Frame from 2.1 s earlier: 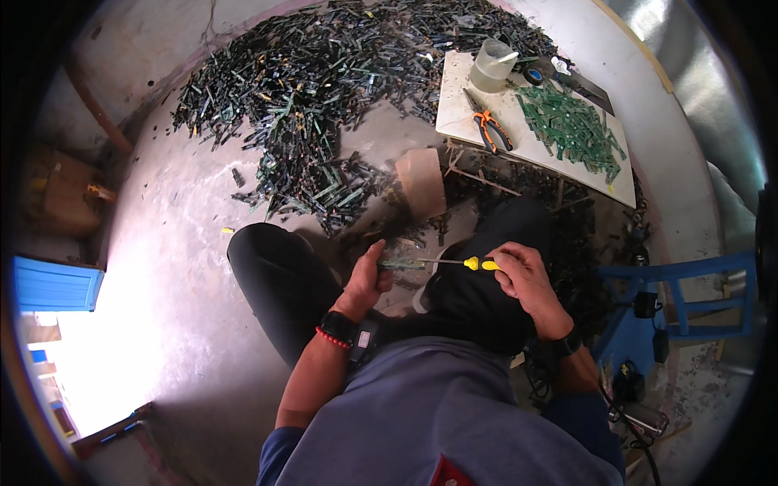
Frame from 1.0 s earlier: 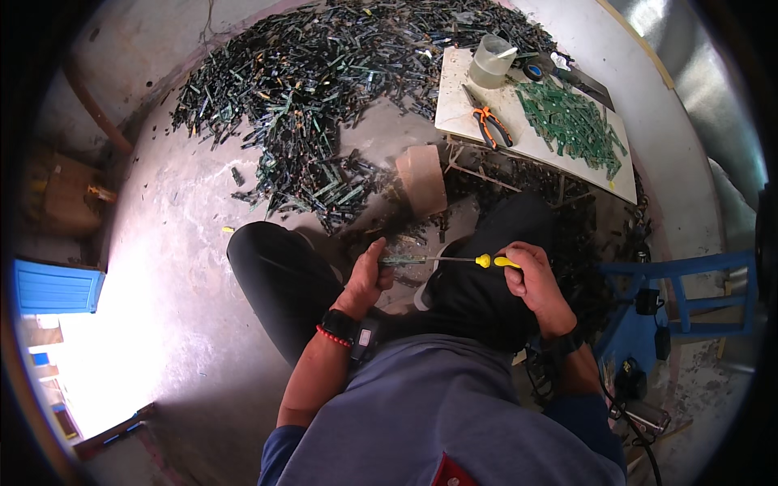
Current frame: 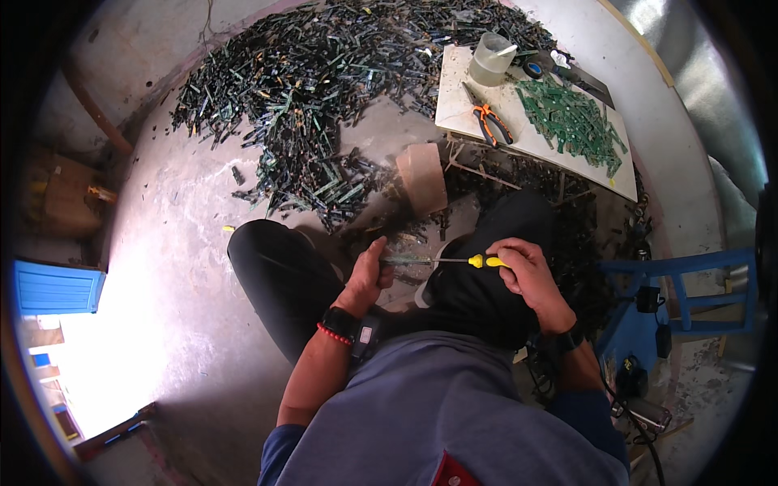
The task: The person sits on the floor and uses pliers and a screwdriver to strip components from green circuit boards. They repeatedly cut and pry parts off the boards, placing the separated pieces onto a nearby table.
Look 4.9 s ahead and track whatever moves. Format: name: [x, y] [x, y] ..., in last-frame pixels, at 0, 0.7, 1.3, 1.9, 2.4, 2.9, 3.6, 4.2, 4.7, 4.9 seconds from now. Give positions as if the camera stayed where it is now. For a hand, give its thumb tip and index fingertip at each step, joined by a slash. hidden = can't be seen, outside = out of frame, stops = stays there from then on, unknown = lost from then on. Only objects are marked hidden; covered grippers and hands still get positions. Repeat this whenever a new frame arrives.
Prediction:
yellow-handled screwdriver: [474, 261] [464, 272] [450, 291] [443, 288] [433, 290] [428, 288] [426, 287] [421, 288] [422, 295] [418, 293]
green circuit board strip: [402, 259] [401, 265] [391, 268] [390, 266] [388, 269] [387, 266] [384, 262] stops
left hand: [381, 238]/[385, 253] [380, 239]/[380, 257] [378, 239]/[384, 254] [371, 235]/[379, 253] [369, 234]/[378, 252] [365, 233]/[372, 250] [365, 231]/[375, 248] [363, 230]/[371, 246] stops
right hand: [503, 250]/[492, 257] [481, 279]/[483, 271] [468, 295]/[469, 297] [460, 297]/[457, 285] [455, 289]/[440, 285] [447, 294]/[433, 286] [440, 291]/[427, 286] [430, 298]/[424, 283] [432, 300]/[419, 290] [424, 301]/[420, 283]

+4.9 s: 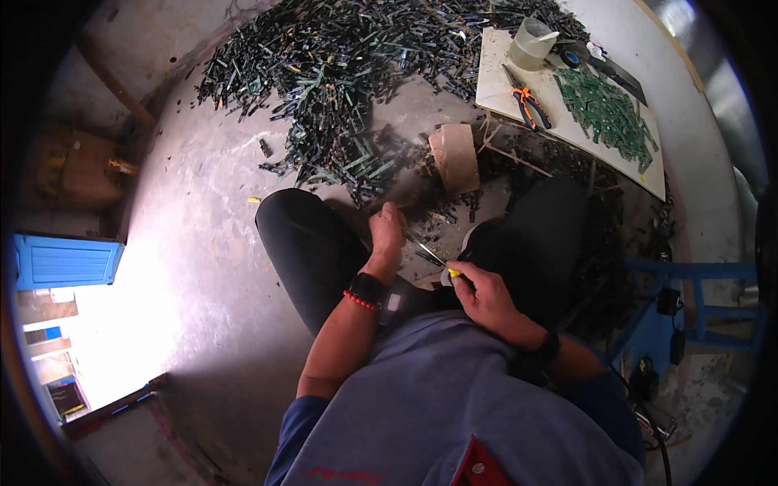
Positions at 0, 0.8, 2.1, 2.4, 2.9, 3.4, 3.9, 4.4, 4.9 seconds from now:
yellow-handled screwdriver: [451, 271] [446, 268] [445, 266] [442, 261] [447, 238] [452, 221] [450, 230] [567, 110] [548, 94]
green circuit board strip: [413, 238] [409, 228] [413, 232] [415, 247] [423, 244] [428, 234] [435, 240] [417, 245] [416, 243]
left hand: [392, 202]/[402, 219] [394, 197]/[403, 212] [388, 199]/[397, 210] [409, 210]/[409, 211] [408, 209]/[419, 223] [428, 228]/[426, 218] [433, 254]/[421, 217] [413, 210]/[413, 235] [406, 207]/[415, 228]
right hand: [456, 279]/[453, 261] [457, 273]/[447, 265] [446, 276]/[442, 253] [454, 281]/[445, 258] [436, 261]/[443, 244] [443, 232]/[443, 225] [445, 240]/[442, 238] [566, 118]/[570, 107] [471, 214]/[470, 201]

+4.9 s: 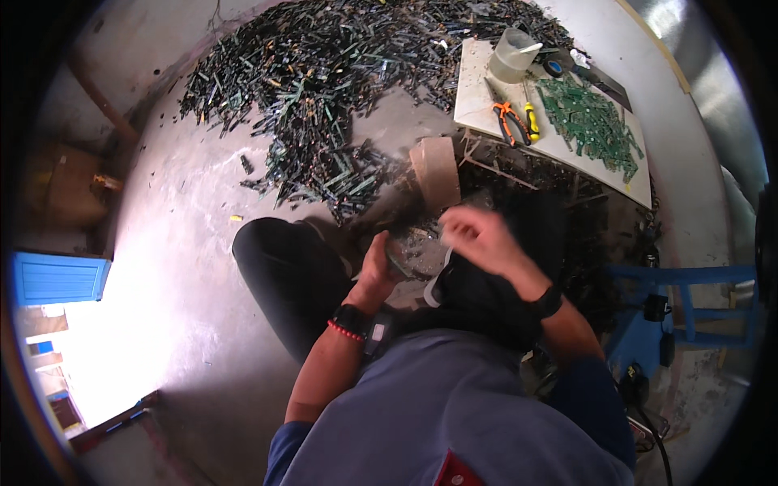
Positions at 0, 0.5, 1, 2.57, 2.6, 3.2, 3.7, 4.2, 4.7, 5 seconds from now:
green circuit board strip: [396, 264] [403, 272] [413, 271] [420, 240] [420, 241] [425, 238] [432, 235] [434, 237] [442, 214] [460, 205]
left hand: [385, 228]/[394, 249] [398, 239]/[416, 245] [423, 285]/[406, 240] [414, 242]/[421, 261] [415, 243]/[421, 262] [407, 237]/[418, 261] [420, 247]/[419, 271] [420, 247]/[423, 277] [424, 236]/[422, 274] [423, 239]/[422, 275]
right hand: [449, 236]/[448, 222] [413, 298]/[402, 257] [421, 291]/[407, 261] [424, 253]/[412, 228] [424, 254]/[411, 229] [419, 247]/[422, 231] [426, 246]/[432, 224] [431, 245]/[432, 233] [436, 223]/[447, 230] [456, 206]/[451, 216]

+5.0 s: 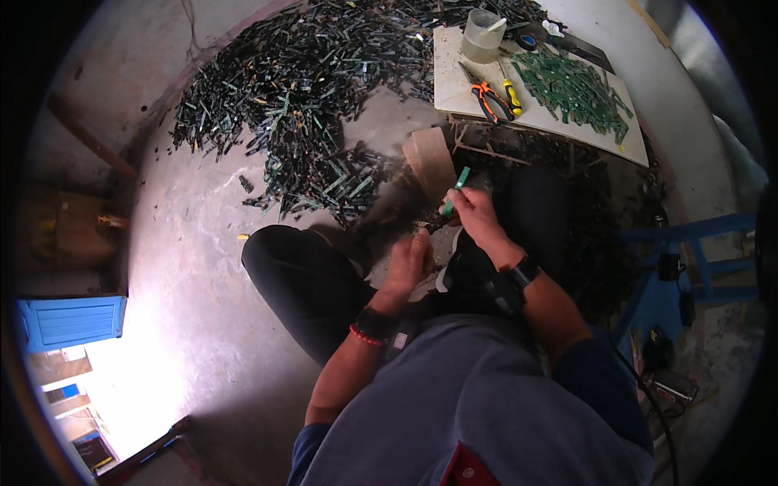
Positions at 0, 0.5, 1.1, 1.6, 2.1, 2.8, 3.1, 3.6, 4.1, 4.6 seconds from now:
green circuit board strip: [456, 191] [449, 198] [425, 232] [443, 210] [460, 189] [613, 217] [611, 216] [422, 238] [432, 218] [425, 227]
black plastic strip: [438, 222] [433, 233] [421, 245] [428, 234] [434, 223] [582, 228] hidden hidden hidden hidden
left hand: [423, 228]/[427, 264] [428, 246]/[429, 268] [418, 246]/[416, 269] [415, 243]/[412, 264] [409, 241]/[401, 265] [415, 231]/[418, 259] [416, 232]/[418, 258] [393, 230]/[406, 257] [404, 230]/[417, 260] [419, 238]/[422, 263]
right hand: [452, 192]/[449, 203] [445, 200]/[438, 205] [430, 239]/[427, 232] [433, 242]/[425, 233] [459, 184]/[450, 194] [610, 212]/[600, 214] [612, 211]/[602, 214] [441, 237]/[429, 238] [432, 217]/[433, 213] [429, 221]/[427, 217]

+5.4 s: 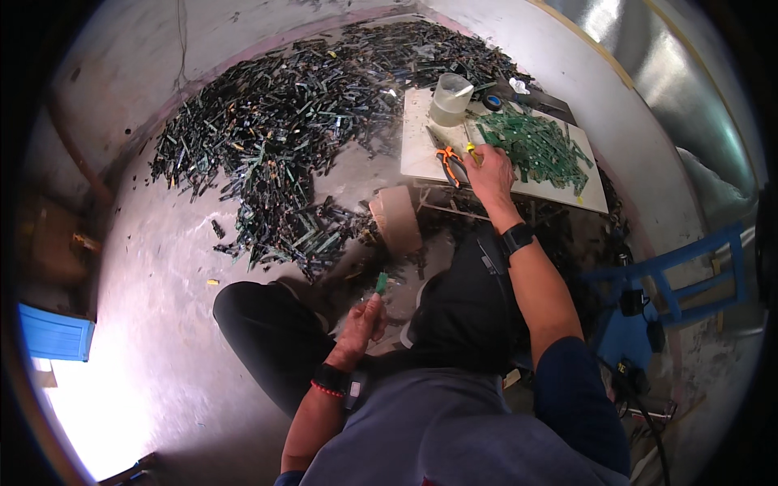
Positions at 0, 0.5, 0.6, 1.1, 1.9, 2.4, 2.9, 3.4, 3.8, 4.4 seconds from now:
orange and black pliers: [447, 156] [445, 155] [437, 159] [424, 268] [421, 280] [421, 279] [422, 279] [425, 278] [415, 283] [420, 243]
left hand: [376, 296]/[380, 321] [378, 295]/[382, 318] [375, 294]/[380, 317] [381, 294]/[383, 319] [374, 291]/[380, 318] [375, 291]/[379, 319] [376, 292]/[381, 319] [376, 293]/[379, 320] [367, 291]/[374, 321] [365, 288]/[364, 315]
right hand: [466, 157]/[477, 153] [442, 171]/[464, 158] [437, 173]/[458, 163] [438, 294]/[423, 285] [442, 295]/[435, 282] [442, 293]/[439, 284] [442, 295]/[441, 286] [448, 290]/[448, 278] [432, 283]/[426, 270] [424, 257]/[428, 259]

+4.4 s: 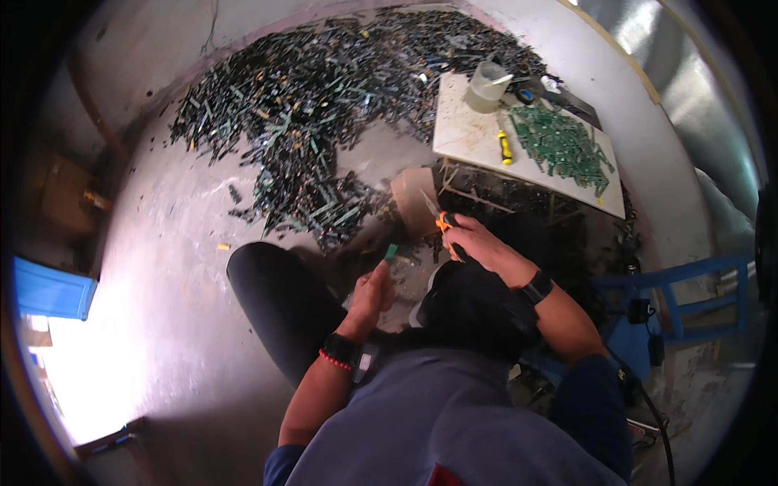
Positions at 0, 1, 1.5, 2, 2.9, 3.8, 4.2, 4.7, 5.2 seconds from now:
orange and black pliers: [444, 221] [470, 132] stops
green circuit board strip: [389, 255] [395, 258] [398, 255] [411, 193] [427, 171] [441, 161] [443, 157] [439, 155] [440, 152]
white and green toothbrush: [500, 81] [500, 81] [500, 81] [500, 81] [512, 101] [504, 101] [505, 100] [504, 95] [476, 144]
left hand: [383, 262]/[379, 289] [389, 267]/[386, 293] [388, 266]/[391, 288] [401, 202]/[398, 226] [420, 181]/[414, 206] [431, 172]/[427, 195] [432, 167]/[433, 190] [431, 164]/[430, 187] [430, 160]/[434, 185]
right hand: [446, 236]/[449, 238] [409, 241]/[407, 248] [409, 236]/[408, 250] [492, 92]/[505, 75] [523, 122]/[525, 117] [519, 134]/[519, 127] [519, 131]/[520, 129] [517, 128]/[517, 128] [496, 160]/[498, 174]

